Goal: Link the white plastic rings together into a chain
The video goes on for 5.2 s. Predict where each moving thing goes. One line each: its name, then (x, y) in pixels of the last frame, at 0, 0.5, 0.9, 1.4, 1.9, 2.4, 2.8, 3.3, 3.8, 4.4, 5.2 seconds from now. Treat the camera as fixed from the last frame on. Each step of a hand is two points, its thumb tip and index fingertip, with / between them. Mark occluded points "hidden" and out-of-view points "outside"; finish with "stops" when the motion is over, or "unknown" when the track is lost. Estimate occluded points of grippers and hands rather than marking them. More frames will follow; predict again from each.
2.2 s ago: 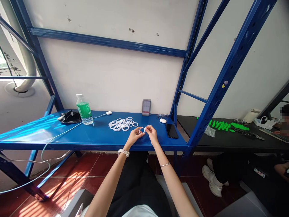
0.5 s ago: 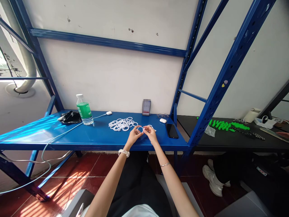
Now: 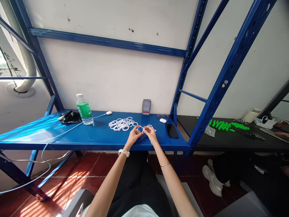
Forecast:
left hand: (144, 132)/(142, 127) (144, 132)/(142, 127) (144, 132)/(142, 126) (144, 132)/(143, 127) (144, 131)/(143, 132) (142, 129)/(142, 133) (142, 128)/(142, 134) (143, 129)/(142, 134) (142, 128)/(141, 134) (142, 128)/(141, 133) (144, 131)/(143, 130)

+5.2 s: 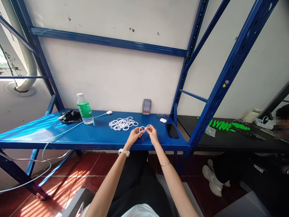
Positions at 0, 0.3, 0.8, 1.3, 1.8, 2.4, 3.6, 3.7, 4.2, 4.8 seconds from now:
white plastic ring: (142, 129) (143, 129) (146, 126) (152, 130) (152, 130) hidden hidden hidden hidden hidden
white plastic ring: (136, 124) (136, 124) (136, 124) (136, 124) (135, 124) (135, 129) (141, 129) stops
left hand: (145, 130)/(144, 130) (145, 130)/(144, 131) (140, 128)/(141, 129) (142, 132)/(142, 128) (139, 129)/(139, 129) (133, 127)/(131, 129) (140, 124)/(138, 129) (140, 124)/(138, 129) (139, 125)/(141, 127) (140, 126)/(140, 126)
right hand: (145, 128)/(147, 129) (146, 127)/(147, 128) (149, 126)/(149, 126) (154, 127)/(154, 129) (155, 129)/(154, 130) (145, 132)/(144, 130) (144, 130)/(141, 129) (143, 129)/(141, 129) (144, 128)/(142, 129) (145, 127)/(143, 128)

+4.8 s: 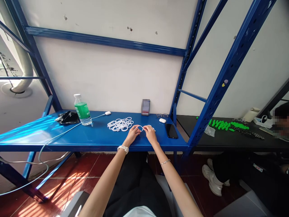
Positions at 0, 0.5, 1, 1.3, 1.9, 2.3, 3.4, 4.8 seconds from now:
left hand: (139, 126)/(139, 126) (140, 126)/(140, 126) (144, 131)/(143, 125) stops

